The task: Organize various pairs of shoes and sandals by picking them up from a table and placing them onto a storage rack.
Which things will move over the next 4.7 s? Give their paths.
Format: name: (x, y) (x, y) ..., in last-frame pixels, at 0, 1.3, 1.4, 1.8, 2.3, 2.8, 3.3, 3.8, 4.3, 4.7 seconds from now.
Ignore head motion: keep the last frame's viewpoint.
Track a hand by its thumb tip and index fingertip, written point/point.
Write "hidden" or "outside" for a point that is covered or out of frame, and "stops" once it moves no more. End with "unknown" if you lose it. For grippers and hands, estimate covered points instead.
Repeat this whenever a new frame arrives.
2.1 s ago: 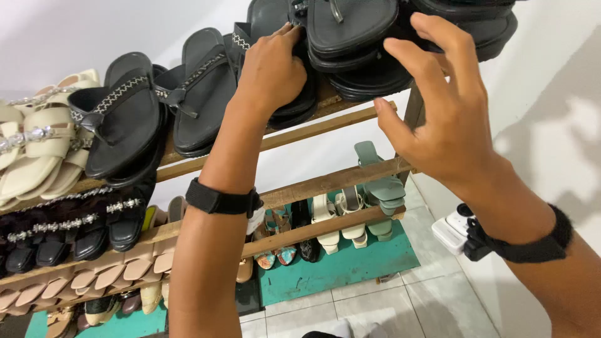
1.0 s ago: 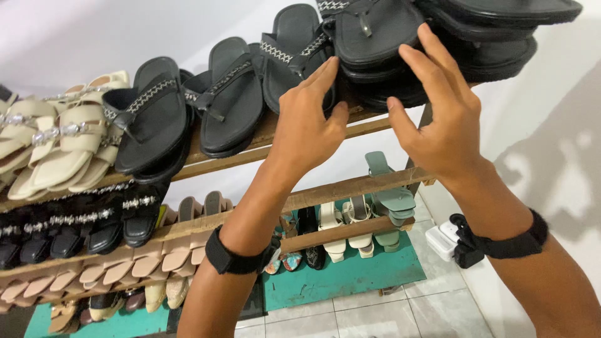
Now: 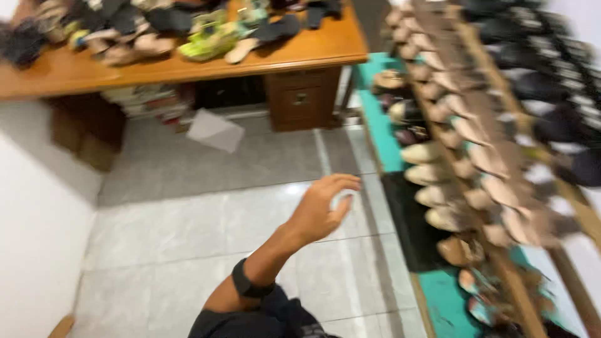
black flip-flop with studded strap: (275, 31) (275, 31) (275, 31) (275, 31) (275, 31) (222, 62) (229, 79) (226, 65) (218, 38) (204, 7)
black flip-flop with studded strap: (322, 9) (322, 9) (322, 9) (322, 9) (322, 9) outside outside outside outside outside
left hand: (348, 199)/(355, 188) (71, 125)/(76, 121) (73, 109)/(80, 106) (84, 40)/(91, 40) (142, 1)/(148, 4) (211, 26)/(215, 27) (225, 47)/(226, 43) (218, 38)/(221, 41) (205, 4)/(207, 5) outside
right hand: (519, 329)/(526, 324) (144, 75)/(145, 71) (152, 73)/(154, 69) (167, 54)/(173, 52) (200, 6)/(205, 4) (213, 3)/outside (212, 7)/outside outside outside outside

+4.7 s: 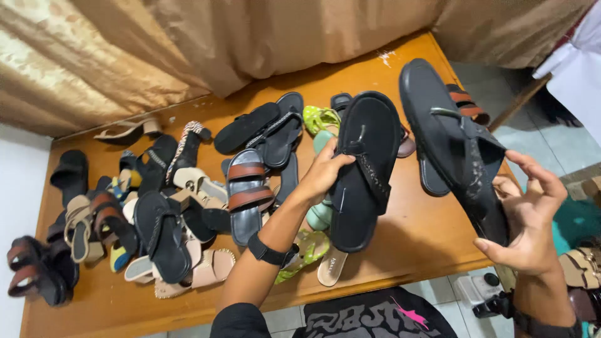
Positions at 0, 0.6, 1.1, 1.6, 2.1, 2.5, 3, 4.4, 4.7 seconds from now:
black flip-flop with studded strap: (362, 171) (345, 224) (319, 231) (290, 231) (297, 216) (301, 220) (289, 225) outside outside
black flip-flop with studded strap: (453, 150) (328, 314) (262, 317) (273, 288) (310, 250) (319, 255) (296, 236) outside hidden
left hand: (353, 157)/(355, 141) (329, 235)/(346, 218) (310, 246)/(333, 225) (301, 246)/(313, 218) (314, 224)/(310, 203) (325, 232)/(321, 211) (299, 215)/(293, 201) outside outside
right hand: (470, 236)/(536, 165) (433, 311)/(395, 277) (368, 286)/(311, 277) (343, 234)/(307, 224) (337, 229)/(340, 205) (344, 227)/(346, 209) (340, 255)/(346, 223) outside outside

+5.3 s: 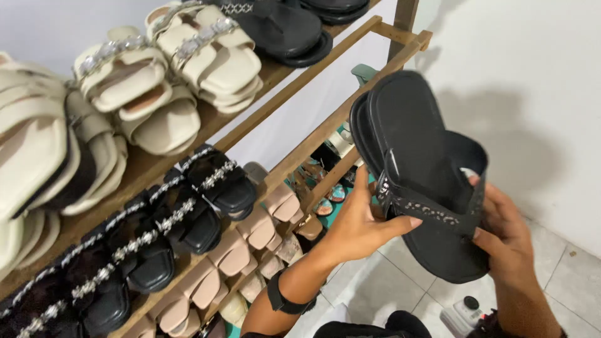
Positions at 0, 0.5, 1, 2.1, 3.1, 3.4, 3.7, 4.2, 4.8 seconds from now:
black flip-flop with studded strap: (376, 150) outside outside outside outside outside outside outside outside
black flip-flop with studded strap: (427, 177) outside outside outside outside outside outside outside outside
left hand: (417, 222)/(380, 158) (483, 62)/(437, 29) outside outside outside outside outside outside outside
right hand: (472, 232)/(480, 185) (525, 44)/outside outside outside outside outside outside outside outside

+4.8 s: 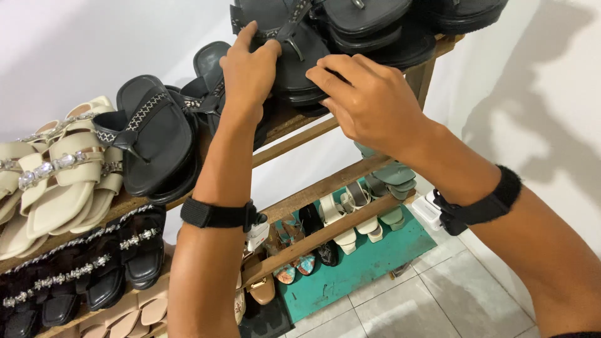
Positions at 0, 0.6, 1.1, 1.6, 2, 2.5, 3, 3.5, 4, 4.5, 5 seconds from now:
black flip-flop with studded strap: (296, 93) (296, 93) (283, 90) hidden hidden hidden hidden hidden hidden hidden hidden
black flip-flop with studded strap: (284, 39) (284, 48) (270, 51) hidden hidden hidden hidden hidden hidden hidden hidden
left hand: (272, 45)/(248, 20) (277, 54)/(250, 21) (237, 124)/(214, 92) outside outside outside unknown
right hand: (328, 103)/(312, 74) (328, 101)/(312, 73) (330, 127)/(319, 100) (276, 269)/(269, 267) outside outside outside outside outside outside outside

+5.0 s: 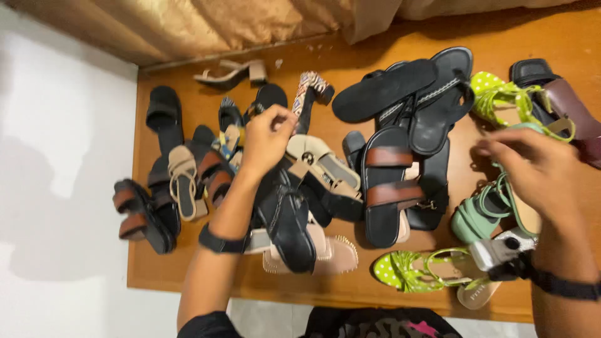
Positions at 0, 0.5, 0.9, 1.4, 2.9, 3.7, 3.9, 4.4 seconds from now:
black flip-flop with patterned strap: (385, 90) (373, 54) (369, 48) (345, 51) (325, 140) stops
black flip-flop with white zigzag strap: (440, 100) (420, 61) (421, 53) (415, 56) (434, 112) (315, 232) (336, 228) (411, 216)
black flip-flop with stitched strap: (286, 221) (286, 221) (286, 221) (286, 221) (286, 221) (303, 231) (300, 245) (299, 244)
left hand: (293, 120)/(293, 121) (345, 80)/(339, 49) (343, 86)/(347, 44) (322, 72)/(317, 68) (252, 173)/(257, 167) (294, 198)/(285, 189) (287, 207)/(285, 200) (289, 216)/(300, 204)
right hand: (492, 145)/(488, 142) (394, 98)/(426, 71) (378, 101)/(413, 71) (379, 111)/(411, 72) (461, 178)/(465, 122) (340, 296)/(336, 223) (365, 266)/(366, 233) (494, 265)/(499, 260)

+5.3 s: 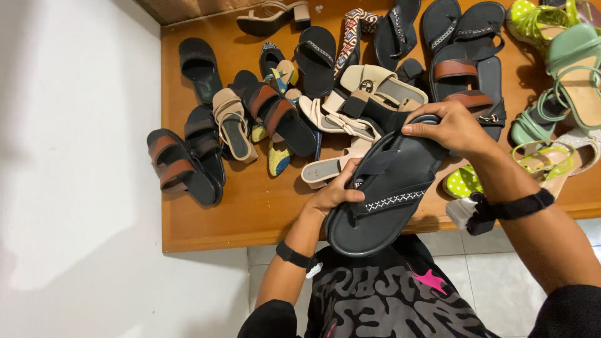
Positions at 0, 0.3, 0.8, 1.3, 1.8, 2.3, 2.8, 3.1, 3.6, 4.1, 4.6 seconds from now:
black flip-flop with white zigzag strap: (387, 188) (389, 189) (385, 186) (391, 192) (458, 176) outside outside outside outside hidden hidden
black flip-flop with stitched strap: (364, 171) (367, 169) (365, 168) (371, 170) (429, 146) (598, 291) outside outside outside hidden hidden
left hand: (360, 196)/(371, 160) (359, 204)/(372, 160) (358, 210)/(373, 160) (367, 211)/(379, 167) (431, 191)/(430, 153) outside outside outside outside unknown
right hand: (406, 132)/(406, 128) (409, 132)/(410, 131) (406, 133)/(413, 123) (430, 118)/(427, 122) (454, 193)/(490, 158) outside outside outside outside unknown

